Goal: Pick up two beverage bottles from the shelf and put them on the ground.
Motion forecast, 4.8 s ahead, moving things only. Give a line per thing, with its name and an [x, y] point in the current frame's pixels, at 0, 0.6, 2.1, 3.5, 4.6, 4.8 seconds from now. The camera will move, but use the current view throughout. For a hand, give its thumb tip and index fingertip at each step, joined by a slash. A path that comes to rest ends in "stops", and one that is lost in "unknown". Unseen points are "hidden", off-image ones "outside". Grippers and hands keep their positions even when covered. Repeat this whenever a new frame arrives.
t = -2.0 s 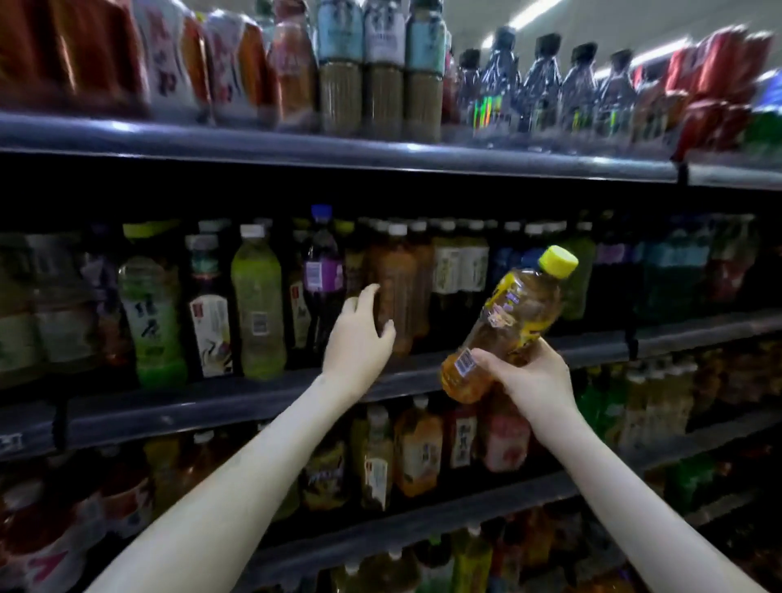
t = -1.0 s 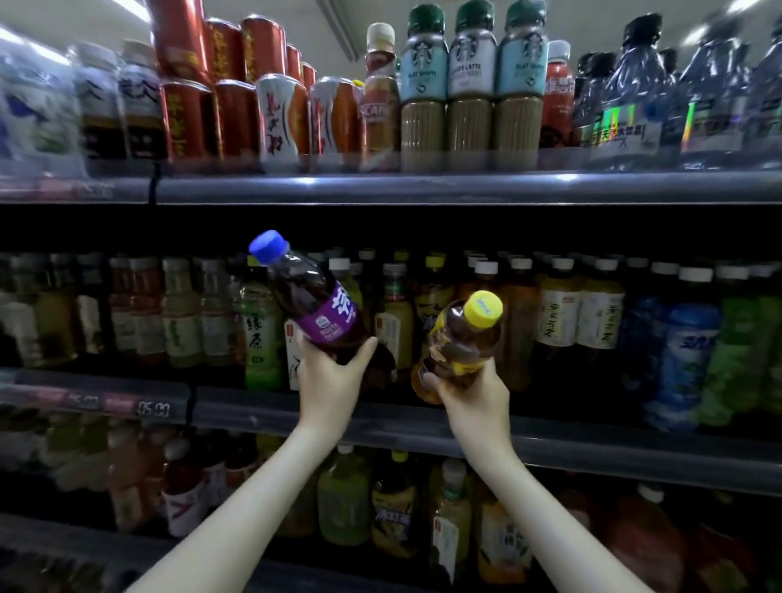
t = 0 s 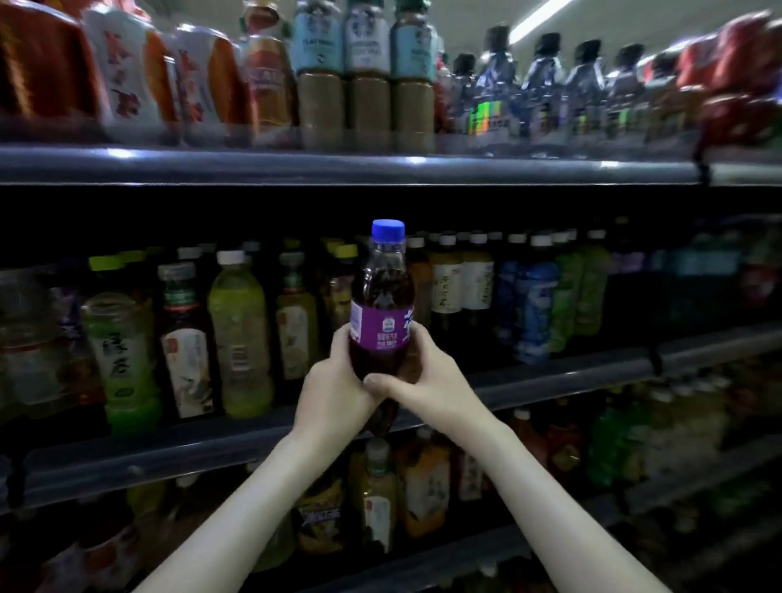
purple soda bottle with blue cap: [382, 323] [695, 285] [664, 265] hidden hidden hidden
light green drink bottle with white cap: [240, 336] [240, 336] [240, 336] [240, 336] [214, 344] [211, 342]
left hand: [396, 371]/[366, 316] [600, 311]/[608, 244] [600, 314]/[616, 266] [378, 323]/[363, 265] [241, 346]/[176, 287] [241, 345]/[161, 284]
right hand: [366, 375]/[381, 325] [647, 309]/[675, 282] [653, 302]/[683, 258] [378, 322]/[408, 256] [278, 313]/[277, 251] [271, 301]/[276, 238]

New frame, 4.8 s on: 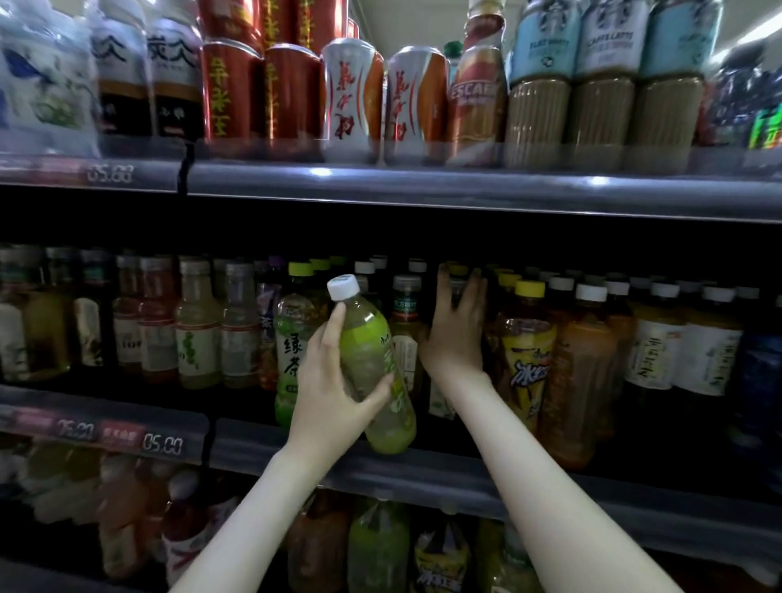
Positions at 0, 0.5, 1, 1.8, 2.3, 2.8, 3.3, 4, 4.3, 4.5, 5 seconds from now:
light green drink bottle with white cap: [373, 364] [376, 364] [397, 361] stops
yellow tea bottle with butterfly label: [452, 342] [435, 350] [452, 373] outside outside outside outside outside outside outside outside
left hand: [400, 375]/[343, 299] [405, 371]/[355, 297] [420, 363]/[387, 289] outside/[313, 553] outside outside outside outside outside outside outside
right hand: [430, 328]/[449, 263] [426, 336]/[437, 280] [444, 346]/[470, 297] outside/[308, 530] outside outside outside outside outside outside outside

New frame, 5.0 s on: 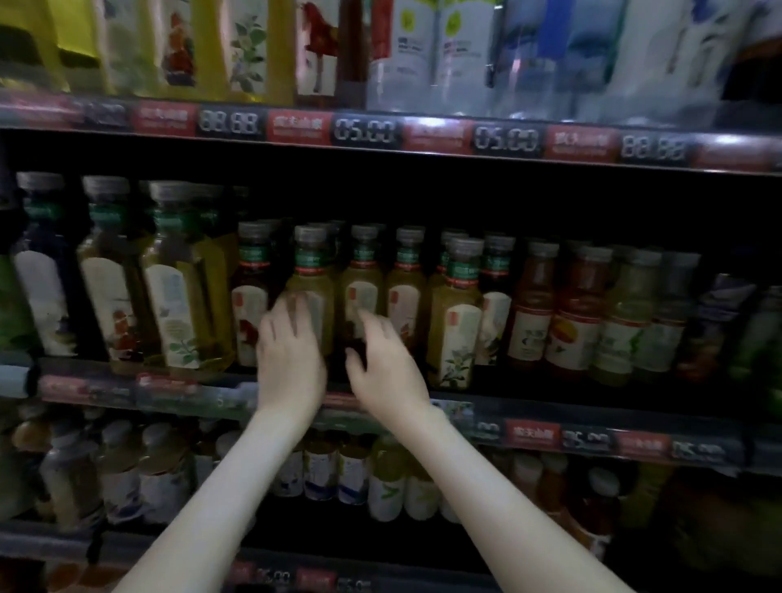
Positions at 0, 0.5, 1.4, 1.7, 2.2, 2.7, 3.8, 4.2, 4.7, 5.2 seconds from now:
light green drink bottle with white cap: outside outside outside outside outside outside [774, 381] [477, 382] [221, 394] [242, 373]
yellow tea bottle with white label: hidden hidden outside outside outside outside outside [571, 319] [366, 306] [376, 315]
left hand: [308, 360]/[298, 306] [711, 403]/[685, 350] outside outside outside outside outside/[763, 388] [523, 421]/[468, 387] [281, 427]/[218, 383] [299, 409]/[243, 371]
right hand: [348, 343]/[356, 300] [776, 390]/[757, 361] outside outside outside outside outside [592, 354]/[642, 298] [342, 317]/[396, 281] [347, 335]/[396, 289]

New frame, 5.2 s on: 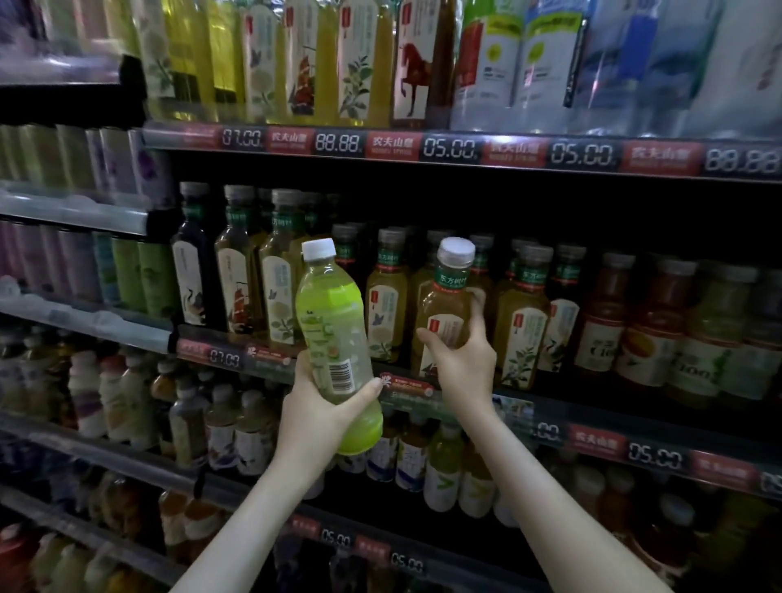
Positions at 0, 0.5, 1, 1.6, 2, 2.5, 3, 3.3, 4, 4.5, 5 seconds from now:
light green drink bottle with white cap: [337, 346] [471, 342] [500, 354] [407, 348] [365, 339] [383, 387] [773, 564] outside hidden outside outside
yellow tea bottle with white label: [444, 314] [590, 321] [653, 336] [587, 330] [478, 307] [466, 308] [434, 294] [434, 294] hidden hidden hidden
left hand: [380, 381]/[336, 345] [516, 383]/[471, 345] [546, 394]/[497, 355] [450, 384]/[407, 352] [410, 371]/[368, 337] [422, 428]/[385, 375] outside/[764, 569] outside outside outside outside
right hand: [421, 326]/[467, 289] [585, 347]/[650, 302] [659, 351]/[730, 323] [583, 350]/[649, 313] [461, 320]/[512, 287] [461, 329]/[497, 301] [757, 586]/[736, 543] outside unknown

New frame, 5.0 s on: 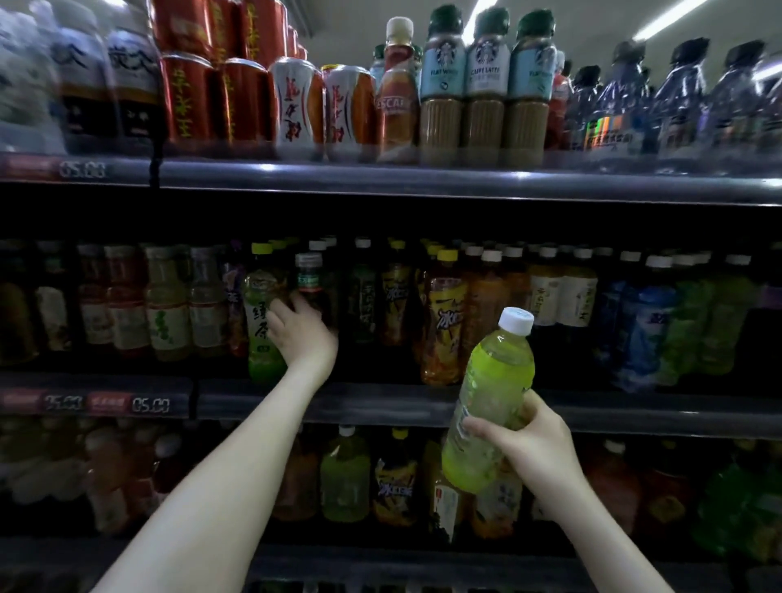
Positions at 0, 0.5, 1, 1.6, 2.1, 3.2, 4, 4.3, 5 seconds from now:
light green drink bottle with white cap: [487, 401] [438, 378] [383, 322] [338, 320] [462, 320] outside [718, 327] stops
dark tea bottle with white label: [312, 315] [299, 322] [224, 305] [183, 315] [330, 317] [627, 336] [601, 335] [526, 387] outside
left hand: [327, 324]/[292, 298] [319, 334]/[273, 292] [250, 320]/[202, 283] [215, 332]/[173, 292] [359, 341]/[321, 292] [653, 355]/[604, 311] [632, 350]/[578, 312] [559, 395]/[512, 364] outside
right hand: [462, 424]/[483, 395] [410, 397]/[434, 371] [349, 335]/[377, 314] [305, 330]/[336, 314] [422, 337]/[460, 309] [773, 347]/outside [696, 337]/[748, 312] [518, 427]/[538, 367] outside/[3, 555]

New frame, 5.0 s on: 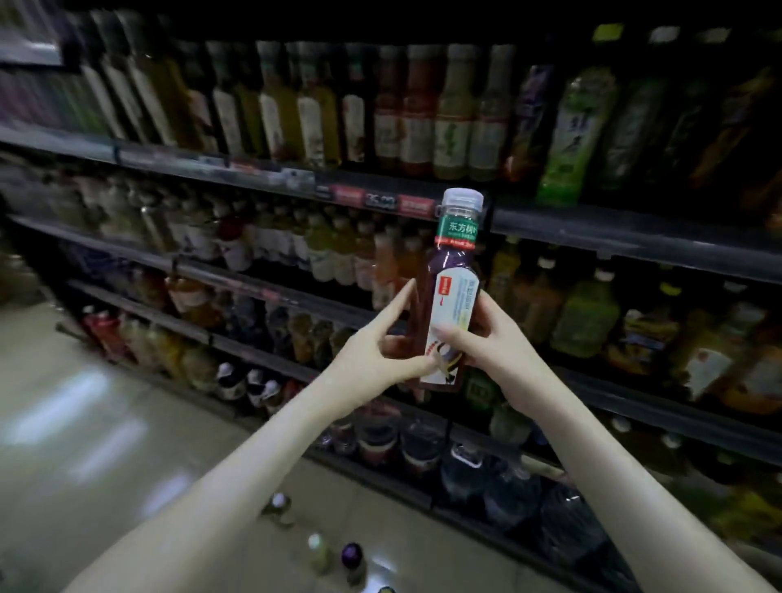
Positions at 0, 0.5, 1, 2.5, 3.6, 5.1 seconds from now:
dark tea bottle with white label: [448, 293] [375, 172] [360, 95] [327, 103] hidden hidden
left hand: [439, 358]/[418, 278] [353, 226]/[340, 162] [270, 146]/[260, 112] [467, 162]/[466, 123] outside outside
right hand: [425, 326]/[439, 287] [352, 196]/[371, 188] [342, 118]/[371, 102] [497, 133]/[509, 104] outside outside

